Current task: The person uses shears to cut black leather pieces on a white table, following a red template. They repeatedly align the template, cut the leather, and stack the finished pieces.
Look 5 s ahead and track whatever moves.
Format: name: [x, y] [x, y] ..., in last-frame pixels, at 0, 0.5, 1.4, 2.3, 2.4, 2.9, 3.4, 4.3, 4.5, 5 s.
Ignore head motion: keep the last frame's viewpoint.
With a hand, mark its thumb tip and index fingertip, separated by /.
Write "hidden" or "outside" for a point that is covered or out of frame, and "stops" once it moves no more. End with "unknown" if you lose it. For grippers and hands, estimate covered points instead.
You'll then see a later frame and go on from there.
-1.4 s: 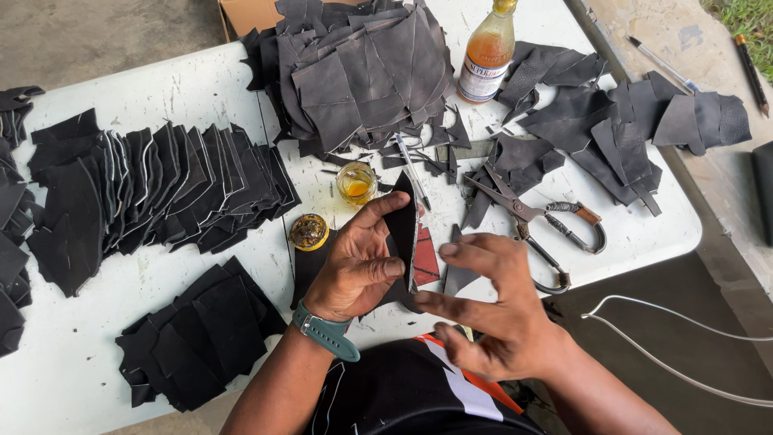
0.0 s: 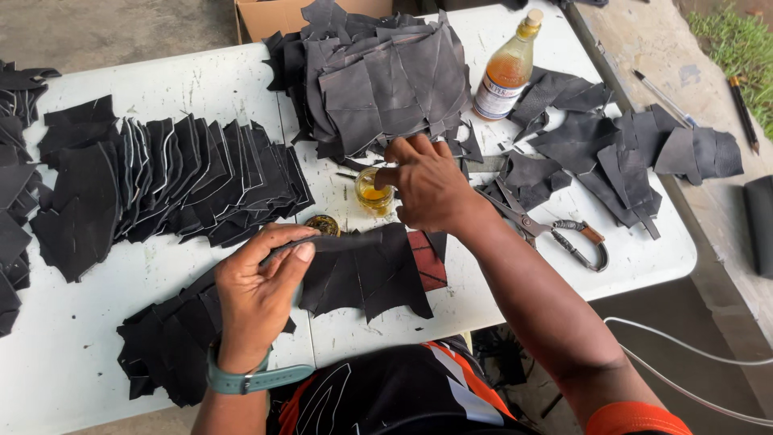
black leather piece: [285, 249] [330, 257] [382, 269] [339, 258] [338, 250] [332, 250] [335, 252] [362, 230] [356, 212] [353, 210]
left hand: [313, 247]/[310, 230] [314, 247]/[293, 219] [382, 246]/[384, 217] [332, 242]/[327, 217] [328, 250]/[322, 220] [326, 256]/[319, 227] [330, 264]/[324, 233] [361, 250]/[351, 213] [362, 243]/[347, 192] [363, 243]/[346, 178]
right hand: [407, 208]/[376, 188] [422, 201]/[375, 190] [434, 268]/[416, 215] [415, 216]/[401, 189] [406, 213]/[391, 188] [397, 203]/[382, 186] [406, 216]/[373, 201] [431, 294]/[376, 227] [425, 297]/[379, 230] [420, 295]/[395, 261]

